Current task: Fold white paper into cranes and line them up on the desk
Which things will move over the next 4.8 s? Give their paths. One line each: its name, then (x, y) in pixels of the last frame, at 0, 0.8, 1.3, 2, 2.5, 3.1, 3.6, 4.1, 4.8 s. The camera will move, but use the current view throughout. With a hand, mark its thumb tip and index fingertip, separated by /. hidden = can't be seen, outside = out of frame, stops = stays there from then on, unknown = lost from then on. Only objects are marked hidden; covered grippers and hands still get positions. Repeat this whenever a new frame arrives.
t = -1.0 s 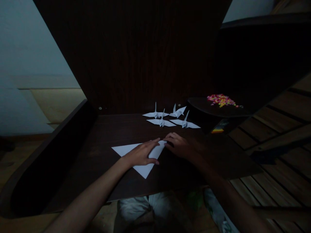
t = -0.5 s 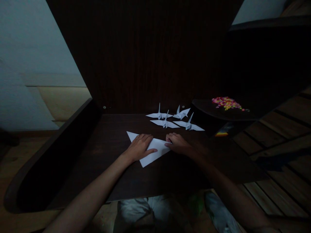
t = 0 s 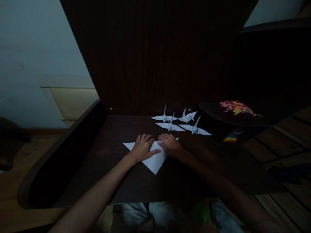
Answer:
white folded paper triangle: (153, 153) (157, 146) (153, 144) (159, 150) (165, 152) (165, 144) (165, 145) (166, 144) (163, 142)
left hand: (159, 151)/(156, 140) (152, 136)/(146, 141) (146, 128)/(151, 137) (157, 148)/(157, 146) (159, 152)/(159, 152) (156, 138)/(151, 139) (155, 137)/(152, 139) (157, 137)/(154, 143) (153, 136)/(153, 139)
right hand: (159, 142)/(159, 142) (171, 141)/(166, 137) (170, 139)/(162, 134) (167, 140)/(161, 135) (164, 138)/(167, 138) (170, 133)/(173, 135) (169, 134)/(169, 138) (174, 130)/(170, 138) (172, 132)/(170, 136)

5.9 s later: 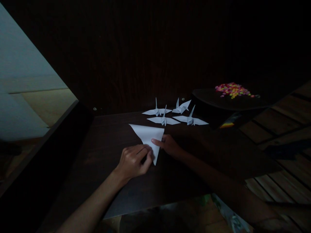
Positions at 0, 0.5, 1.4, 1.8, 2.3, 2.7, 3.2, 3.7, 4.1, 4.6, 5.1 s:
white folded paper triangle: (150, 138) (156, 131) (155, 133) (152, 135) (147, 138) (147, 138) (147, 138) (152, 144) (153, 143) (153, 143) (149, 138)
left hand: (149, 155)/(152, 153) (156, 148)/(154, 152) (157, 151)/(154, 154) (158, 151)/(156, 155) (157, 149)/(156, 153) (155, 148)/(153, 156) (155, 149)/(152, 158) (155, 152)/(153, 160) (155, 152)/(153, 161) (153, 144)/(153, 159) (150, 141)/(150, 155)
right hand: (151, 141)/(152, 143) (158, 133)/(157, 136) (156, 133)/(157, 140) (157, 132)/(159, 140) (157, 134)/(156, 142) (159, 134)/(157, 134) (158, 136)/(160, 140) (158, 135)/(160, 142) (159, 135)/(163, 143) (156, 138)/(158, 142) (156, 138)/(158, 144)

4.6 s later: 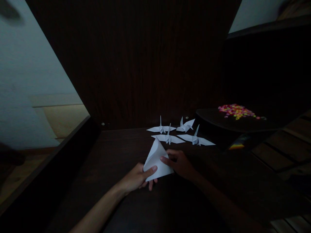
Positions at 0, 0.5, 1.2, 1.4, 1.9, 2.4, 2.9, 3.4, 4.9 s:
white folded paper triangle: (157, 163) (154, 158) (153, 157) (154, 158) (156, 160) (157, 162) (159, 166) (162, 169) (165, 180)
left hand: (157, 165)/(156, 182) (154, 160)/(154, 177) (153, 160)/(154, 177) (154, 161)/(155, 178) (156, 163)/(156, 180) (156, 165)/(156, 183) (158, 168)/(156, 187) (160, 173)/(156, 192) (162, 186)/(155, 204)
right hand: (161, 158)/(162, 162) (160, 158)/(163, 165) (162, 155)/(162, 162) (163, 154)/(163, 161) (163, 154)/(166, 162) (163, 154)/(166, 162) (165, 153)/(165, 159) (166, 151)/(169, 159) (170, 150)/(175, 154)

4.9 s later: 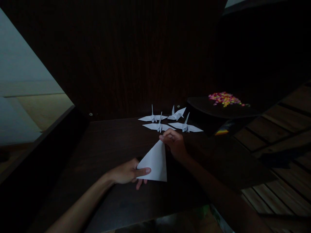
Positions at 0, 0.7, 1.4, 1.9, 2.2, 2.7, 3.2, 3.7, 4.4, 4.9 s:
white folded paper triangle: (155, 165) (152, 160) (153, 164) (144, 140) (139, 138) (139, 153) (144, 162) stops
left hand: (152, 170)/(146, 186) (149, 166)/(144, 180) (150, 171)/(144, 185) (129, 137)/(127, 145) (124, 134)/(122, 144) (131, 140)/(128, 147) (141, 147)/(137, 149) (137, 147)/(135, 144) stops
right hand: (160, 137)/(165, 140) (162, 136)/(162, 142) (159, 137)/(159, 143) (163, 131)/(164, 136) (161, 131)/(161, 139) (149, 147)/(149, 142) (146, 159)/(140, 157) (146, 157)/(141, 155) stops

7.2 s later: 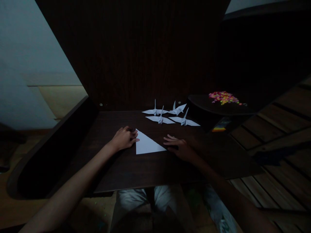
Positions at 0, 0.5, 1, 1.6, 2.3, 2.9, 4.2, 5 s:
white folded paper triangle: (146, 144) (146, 145) (142, 140) (141, 138) (140, 138) (142, 136) (146, 140) (147, 140)
left hand: (138, 140)/(137, 138) (139, 159)/(139, 137) (136, 135)/(137, 131) (135, 131)/(137, 125) (134, 128)/(134, 124) (140, 142)/(137, 134) (142, 145)/(145, 135) (140, 144)/(144, 139)
right hand: (169, 149)/(162, 144) (162, 149)/(157, 144) (151, 144)/(143, 138) (139, 158)/(129, 149) (144, 157)/(138, 156) (149, 147)/(159, 149) (152, 139)/(145, 138) (145, 144)/(142, 140)

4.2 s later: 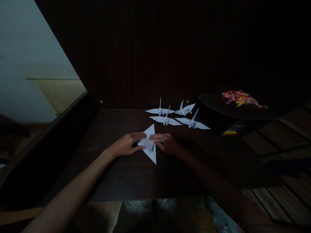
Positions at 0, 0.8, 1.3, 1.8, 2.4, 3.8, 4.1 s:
left hand: (145, 148)/(148, 137) (143, 147)/(147, 141) (143, 151)/(148, 141) (136, 144)/(141, 135) (135, 141)/(140, 141) (137, 140)/(139, 141) (137, 141)/(139, 141)
right hand: (155, 142)/(148, 140) (148, 147)/(145, 142) (149, 151)/(144, 142) (151, 150)/(145, 143) stops

